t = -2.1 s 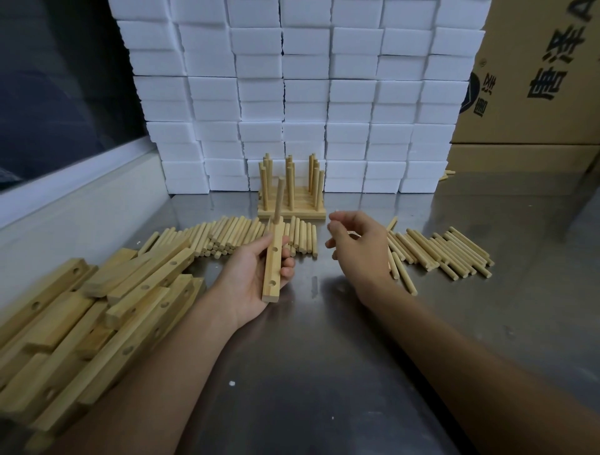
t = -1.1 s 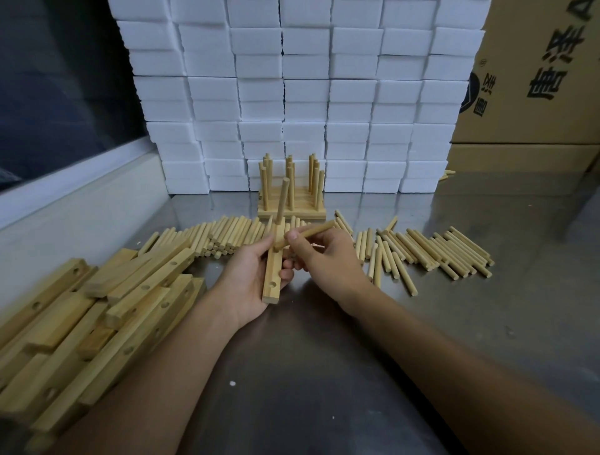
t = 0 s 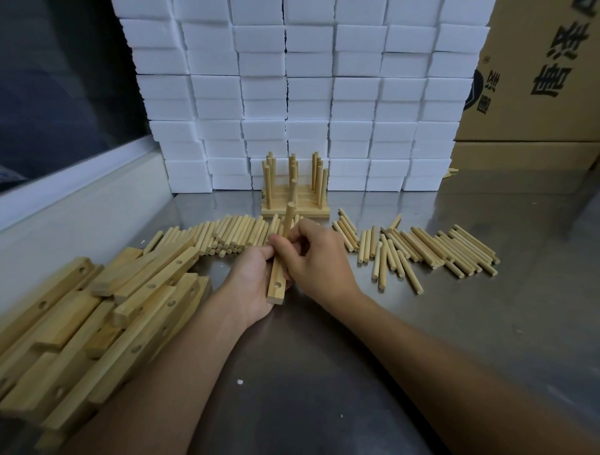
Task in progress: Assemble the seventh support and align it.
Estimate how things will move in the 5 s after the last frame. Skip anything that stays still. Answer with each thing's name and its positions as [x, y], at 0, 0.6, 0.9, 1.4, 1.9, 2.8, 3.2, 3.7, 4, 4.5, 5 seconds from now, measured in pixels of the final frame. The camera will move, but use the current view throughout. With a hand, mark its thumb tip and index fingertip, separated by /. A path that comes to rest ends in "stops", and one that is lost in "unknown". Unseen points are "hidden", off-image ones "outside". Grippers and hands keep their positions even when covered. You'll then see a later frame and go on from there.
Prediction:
wooden dowel: [288, 223] [287, 223] [287, 223] [272, 228] [267, 228] [273, 228] [275, 228] [275, 227] [275, 228] [275, 228] [270, 227]
wooden dowel: hidden hidden hidden hidden [331, 251] [316, 242] [320, 225] [334, 239] [335, 228] [329, 235] [340, 237]
left hand: [281, 244]/[305, 244] [282, 243]/[304, 244] [282, 243]/[304, 244] [274, 238]/[294, 238] stops
right hand: [274, 233]/[290, 247] [277, 233]/[290, 250] [277, 233]/[293, 251] [321, 247]/[331, 245] [338, 253]/[343, 256] [297, 235]/[325, 252] [321, 226]/[324, 236] [327, 232]/[331, 237] [339, 232]/[328, 204] [319, 226]/[316, 216] [326, 232]/[319, 220]

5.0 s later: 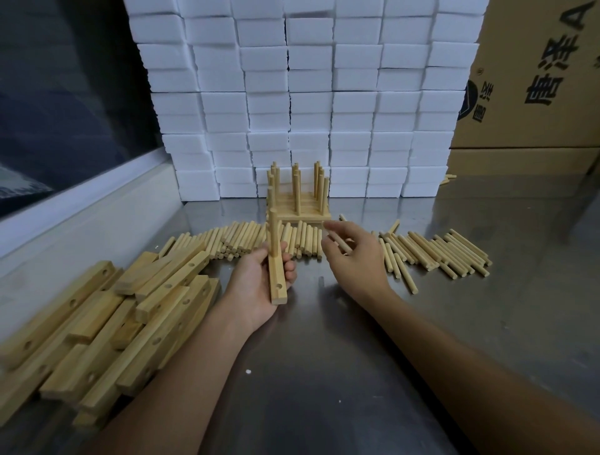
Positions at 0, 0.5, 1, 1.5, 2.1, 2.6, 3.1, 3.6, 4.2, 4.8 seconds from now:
wooden bar with holes: [277, 267] [275, 268] [275, 270] [272, 269] [270, 268] [270, 259] [272, 250] [278, 250] [317, 224] [314, 217]
wooden dowel: [275, 233] [272, 234] [278, 233] [271, 231] [267, 233] [275, 223] [280, 219] [287, 220] [326, 197] [313, 195]
wooden dowel: [339, 241] [298, 264] [283, 256] [276, 259] [272, 261] [299, 238] [317, 227] [323, 227] [360, 207] [341, 190]
left hand: [274, 243]/[293, 245] [270, 244]/[292, 245] [266, 247]/[294, 249] [264, 245]/[292, 252] [266, 248]/[288, 251] [260, 245]/[285, 244] [266, 244]/[272, 238] [273, 250]/[278, 241] [269, 257]/[279, 257] [271, 256]/[281, 257]
right hand: [326, 237]/[320, 226] [287, 264]/[286, 275] [274, 267]/[274, 267] [261, 271]/[282, 277] [262, 273]/[275, 278] [287, 247]/[302, 270] [298, 251]/[308, 254] [313, 254]/[313, 250] [348, 230]/[351, 234] [353, 216]/[347, 217]

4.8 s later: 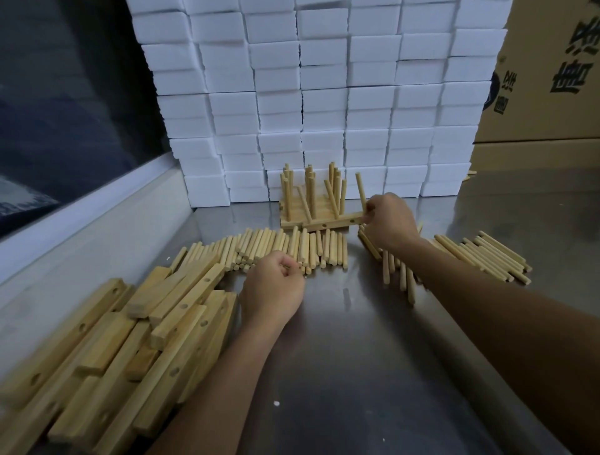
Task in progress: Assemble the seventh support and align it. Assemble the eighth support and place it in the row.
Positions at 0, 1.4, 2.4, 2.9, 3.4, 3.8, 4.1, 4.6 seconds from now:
wooden bar with holes: [334, 222] [315, 230] stops
wooden dowel: [332, 199] [316, 214] [316, 206] stops
wooden dowel: [362, 193] [346, 214] [344, 204] stops
wooden bar with holes: [187, 304] [187, 304] [187, 304] hidden hidden hidden [224, 287] [300, 299]
left hand: [291, 267]/[301, 268] [291, 267]/[301, 270] [292, 268]/[302, 270] [257, 236]/[255, 231] [214, 274]/[203, 258] [219, 275]/[195, 259] [252, 242]/[236, 246] [319, 262]/[323, 266]
right hand: [374, 220]/[368, 221] [342, 226]/[345, 220] [351, 231]/[352, 236] [355, 247]/[355, 252] stops

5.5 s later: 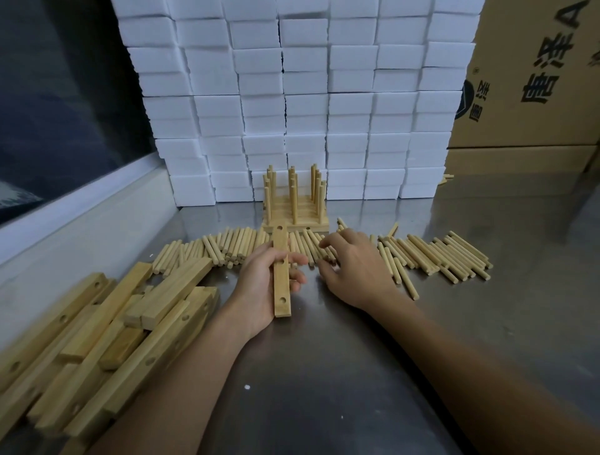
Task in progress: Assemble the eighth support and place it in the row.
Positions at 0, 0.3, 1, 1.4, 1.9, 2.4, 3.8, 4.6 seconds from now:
wooden bar with holes: [281, 271] [282, 272] [283, 273] [281, 271] [282, 273] [291, 271] [299, 264] [281, 274]
wooden dowel: hidden hidden [319, 224] [321, 232] [329, 233] [334, 244] [328, 245] [324, 234]
left hand: [285, 253]/[295, 242] [283, 250]/[292, 244] [288, 246]/[294, 245] [285, 236]/[295, 250] [288, 237]/[298, 252] [304, 253]/[310, 244] [302, 274]/[307, 235] [292, 261]/[292, 236]
right hand: [319, 258]/[322, 242] [311, 261]/[318, 254] [336, 241]/[329, 224] [319, 232]/[328, 237] [322, 232]/[321, 226] [324, 238]/[320, 226] [328, 245]/[323, 239] [318, 230]/[318, 230]

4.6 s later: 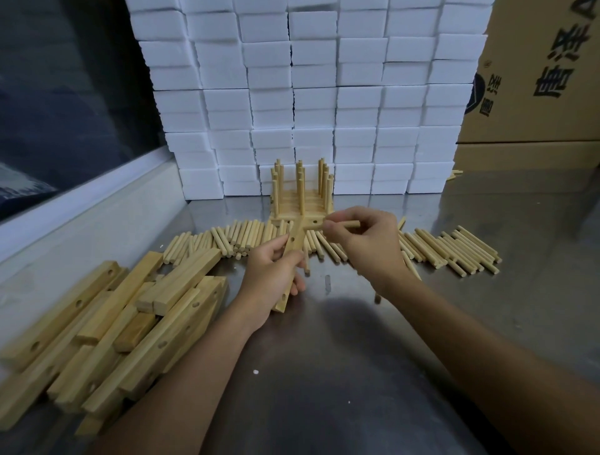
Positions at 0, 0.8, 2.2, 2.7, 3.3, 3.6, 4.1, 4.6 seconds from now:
wooden bar with holes: [289, 265] [282, 267] [276, 267] [275, 265] [280, 266] [280, 268] stops
wooden dowel: [332, 225] [301, 210] [282, 207] [277, 205] [284, 205] [288, 206] [296, 209] [302, 211]
wooden dowel: hidden hidden [333, 218] [343, 250] [334, 228] [313, 242] [307, 241] [301, 241]
left hand: [299, 253]/[299, 227] [288, 241]/[301, 248] [280, 238]/[297, 244] [278, 238]/[295, 242] [282, 238]/[301, 242] [285, 236]/[310, 242] [286, 240]/[310, 240] [281, 243]/[304, 250]
right hand: [326, 221]/[326, 221] [327, 224]/[328, 230] [342, 217]/[347, 217] [348, 219]/[340, 219] [314, 231]/[314, 233] [307, 233]/[296, 246] [297, 240]/[294, 251] [282, 242]/[296, 256]

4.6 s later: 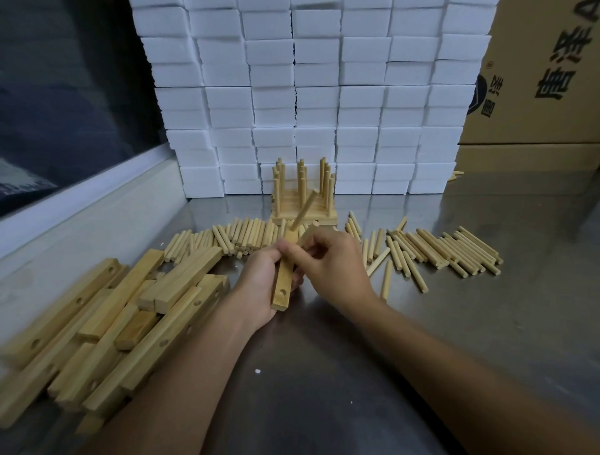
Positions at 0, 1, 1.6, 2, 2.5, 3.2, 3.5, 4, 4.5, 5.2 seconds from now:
wooden bar with holes: [285, 269] [280, 268] stops
wooden dowel: [304, 210] [294, 203] [276, 195] [277, 195] [277, 194] [277, 195] [277, 195] [271, 190] [267, 196] [279, 194]
wooden dowel: [304, 240] [288, 238] [276, 232] [275, 232] [276, 232] [276, 233] [277, 233] [275, 226] [269, 229] [278, 232]
wooden dowel: [378, 262] [378, 262] [371, 262] [366, 262] [361, 262] [354, 232] [345, 231] [342, 237] [317, 238] [288, 259]
left hand: [283, 242]/[305, 249] [283, 241]/[305, 248] [276, 242]/[297, 245] [276, 241]/[297, 244] [278, 241]/[298, 245] [277, 241]/[297, 244] [277, 241]/[297, 244] [276, 234]/[296, 235] [273, 241]/[290, 242] [271, 238]/[299, 246]
right hand: [284, 241]/[298, 255] [277, 261]/[284, 256] [357, 267]/[347, 261] [368, 265]/[350, 265] [362, 263]/[348, 261] [331, 214]/[329, 221] [335, 218]/[330, 229] [322, 233]/[325, 214] [312, 238]/[302, 234] [275, 262]/[285, 271]

